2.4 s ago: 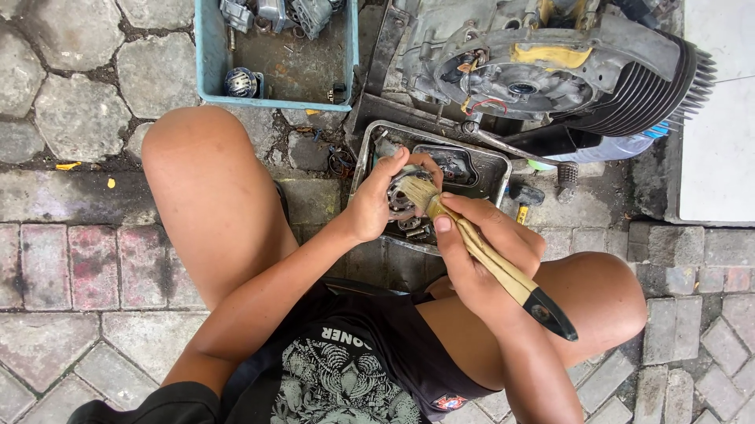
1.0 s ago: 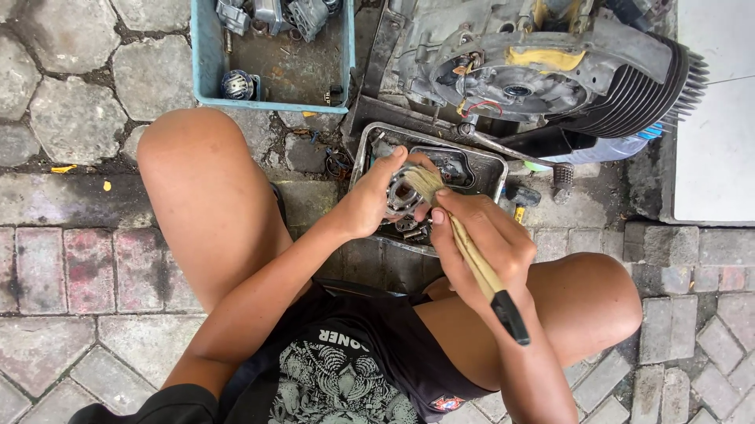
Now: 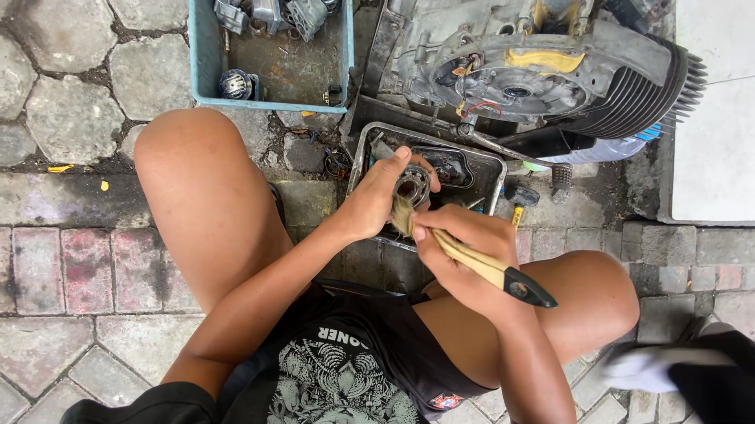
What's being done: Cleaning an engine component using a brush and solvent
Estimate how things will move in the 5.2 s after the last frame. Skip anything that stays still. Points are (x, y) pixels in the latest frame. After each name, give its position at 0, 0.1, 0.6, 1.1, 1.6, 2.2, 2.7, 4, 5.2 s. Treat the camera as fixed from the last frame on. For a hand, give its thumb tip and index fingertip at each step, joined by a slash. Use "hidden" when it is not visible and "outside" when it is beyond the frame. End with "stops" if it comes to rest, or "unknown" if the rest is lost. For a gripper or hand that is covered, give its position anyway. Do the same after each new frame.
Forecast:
wooden paintbrush with black handle tip: (472, 259) (478, 249) (481, 252) (477, 251) (471, 259) (457, 249) (458, 248) (468, 240) (474, 242)
steel ball bearing: (409, 188) (408, 190) (412, 180) (396, 197) (398, 196) (405, 188) (401, 183) (408, 191) (401, 190)
left hand: (404, 149)/(440, 180) (409, 146)/(432, 174) (406, 138)/(426, 184) (414, 157)/(422, 180) (416, 152)/(428, 177) (403, 142)/(427, 167) (399, 130)/(409, 155) (408, 155)/(435, 179) (407, 164)/(418, 192)
right hand: (418, 225)/(409, 224) (432, 207)/(423, 199) (447, 205)/(437, 203) (438, 211)/(427, 198) (418, 226)/(407, 220) (420, 213)/(407, 201) (421, 216)/(417, 216) (429, 213)/(412, 208) (434, 205)/(429, 197)

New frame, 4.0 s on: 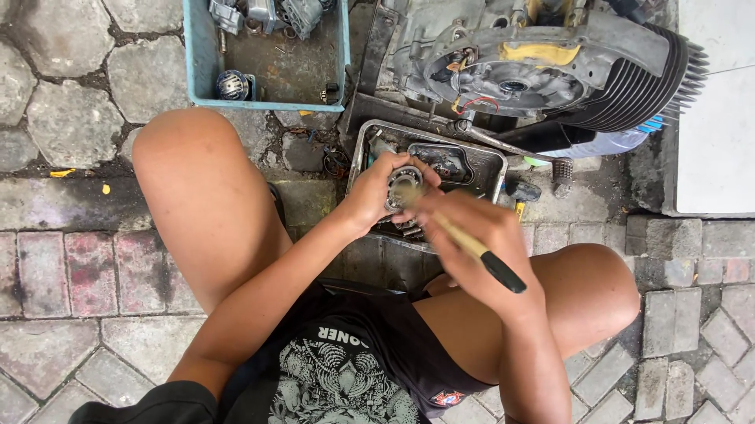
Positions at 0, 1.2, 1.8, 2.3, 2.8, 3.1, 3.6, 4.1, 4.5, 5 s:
wooden paintbrush with black handle tip: (462, 238) (468, 239) (462, 238) (464, 239) (457, 269) (455, 249) (444, 205) (470, 220) (478, 234) (455, 240)
steel ball bearing: (403, 188) (396, 188) (394, 184) (396, 181) (407, 179) (406, 164) (387, 138) (402, 158) (408, 170) (403, 180)
left hand: (403, 152)/(431, 176) (402, 162)/(413, 190) (397, 158)/(414, 179) (388, 141)/(423, 180) (417, 142)/(438, 182) (414, 125)/(439, 170) (374, 102)/(399, 118) (399, 123)/(400, 120) (409, 143)/(421, 158) (402, 149)/(439, 149)
right hand: (422, 211)/(405, 206) (428, 203)/(422, 195) (421, 200)/(410, 191) (435, 194)/(428, 178) (409, 236)/(394, 224) (418, 227)/(393, 221) (421, 163)/(413, 158) (440, 197)/(430, 187) (441, 199)/(438, 184) (417, 209)/(409, 189)

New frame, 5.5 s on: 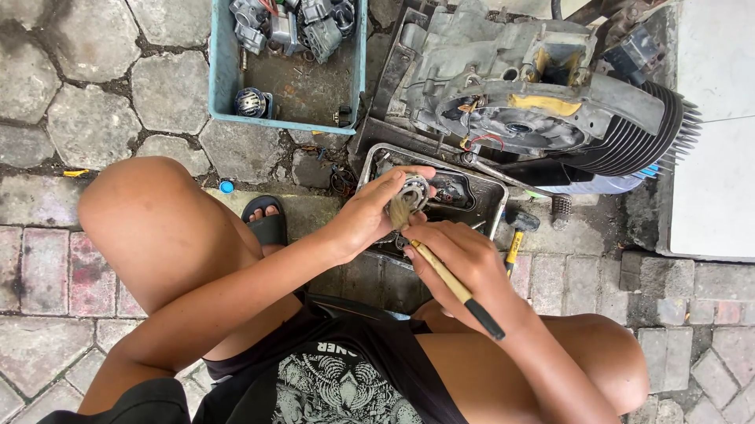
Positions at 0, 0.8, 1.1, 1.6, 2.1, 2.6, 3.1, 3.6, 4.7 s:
wooden paintbrush with black handle tip: (446, 273) (416, 283) (401, 270) (375, 278) (383, 271) (410, 261) (429, 257) (428, 260) (439, 248)
steel ball bearing: (410, 192) (410, 193) (403, 195) (402, 205) (397, 198) (395, 185) (393, 195) (389, 194) (393, 199)
left hand: (401, 173)/(436, 165) (403, 175)/(430, 170) (396, 178)/(417, 178) (396, 186)/(416, 184) (395, 179)/(413, 177) (386, 167)/(408, 171) (385, 172)/(414, 173) (385, 170)/(409, 175) (389, 176)/(417, 183)
right hand: (413, 248)/(398, 236) (411, 240)/(400, 232) (398, 232)/(398, 227) (386, 247)/(382, 240) (387, 243)/(379, 238) (402, 235)/(384, 223) (410, 228)/(398, 217) (398, 241)/(384, 232) (417, 234)/(406, 232)

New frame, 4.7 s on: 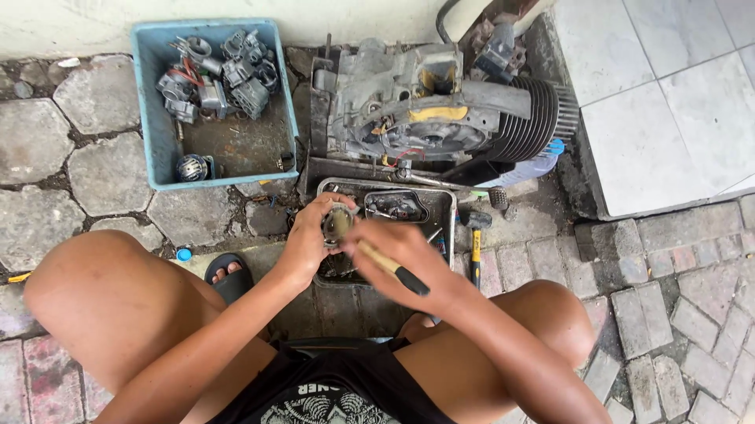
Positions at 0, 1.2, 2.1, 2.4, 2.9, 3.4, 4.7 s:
wooden paintbrush with black handle tip: (379, 257) (399, 263) (401, 253) (391, 253) (412, 238) (404, 243) (339, 158)
steel ball bearing: (336, 224) (344, 228) (342, 223) (340, 221) (341, 228) (336, 217) (302, 161)
left hand: (327, 203)/(355, 204) (333, 208)/(358, 223) (337, 191)/(361, 213) (337, 194)/(364, 204) (340, 192)/(363, 209) (330, 187)/(347, 196) (297, 131)/(307, 149)
right hand: (356, 249)/(345, 249) (354, 263)/(345, 266) (371, 227)/(361, 221) (355, 234)/(344, 228) (375, 228)/(359, 220) (363, 234)/(348, 223) (318, 160)/(310, 162)

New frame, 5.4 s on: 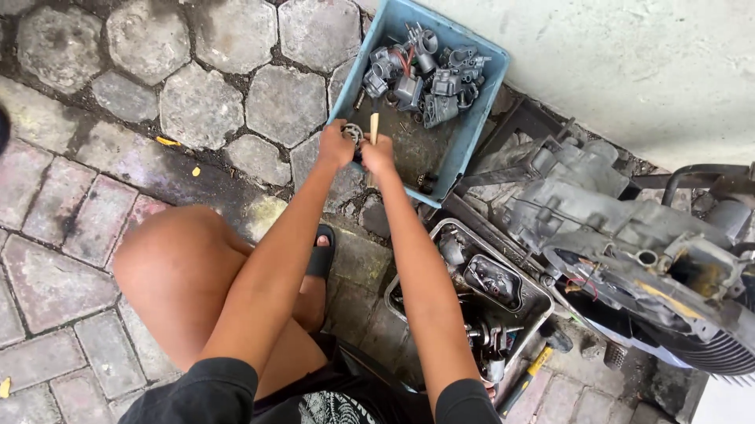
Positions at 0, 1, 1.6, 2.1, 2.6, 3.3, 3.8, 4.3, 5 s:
wooden paintbrush with black handle tip: (374, 139) (413, 172) (431, 176) (444, 155) (452, 119) (447, 139) (486, 175) outside outside
grey-green carburetor body: (440, 110) (440, 110) (440, 110) (440, 110) (439, 104) (437, 132) (512, 161) (535, 309) (597, 360)
left hand: (343, 132)/(343, 121) (355, 147)/(357, 141) (377, 143)/(381, 140) (394, 134)/(397, 130) (424, 108)/(418, 106) (418, 121)/(408, 130) (476, 100)/(526, 126) (535, 235)/(552, 208) (562, 291)/(580, 258)
right hand: (361, 140)/(360, 137) (407, 156)/(400, 159) (421, 158)/(417, 161) (432, 135)/(440, 138) (429, 108)/(454, 101) (424, 143)/(436, 133) (481, 178)/(495, 183) outside/(649, 396) (543, 374)/(551, 363)

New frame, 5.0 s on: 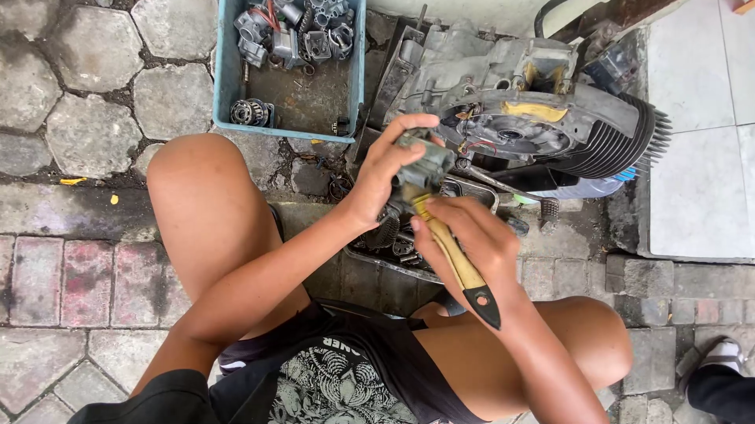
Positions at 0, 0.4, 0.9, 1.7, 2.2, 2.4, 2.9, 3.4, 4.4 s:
wooden paintbrush with black handle tip: (452, 252) (445, 249) (482, 247) (483, 238) (465, 246) (466, 248) (494, 234) (501, 234) (503, 237)
grey-green carburetor body: (421, 168) (426, 170) (423, 177) (425, 186) (422, 184) (428, 185) (432, 190) (429, 185) (420, 178)
left hand: (419, 147)/(437, 118) (424, 156)/(441, 122) (422, 156)/(437, 124) (418, 157)/(435, 133) (411, 155)/(427, 137) (420, 157)/(437, 137) (432, 159)/(440, 145) (428, 161)/(427, 130) (407, 150)/(418, 123)
right hand: (417, 219)/(419, 206) (409, 220)/(409, 213) (446, 217)/(447, 206) (448, 217)/(440, 213) (434, 234)/(420, 231) (433, 217)/(429, 214) (456, 210)/(450, 211) (460, 210)/(455, 205) (463, 210)/(460, 212)

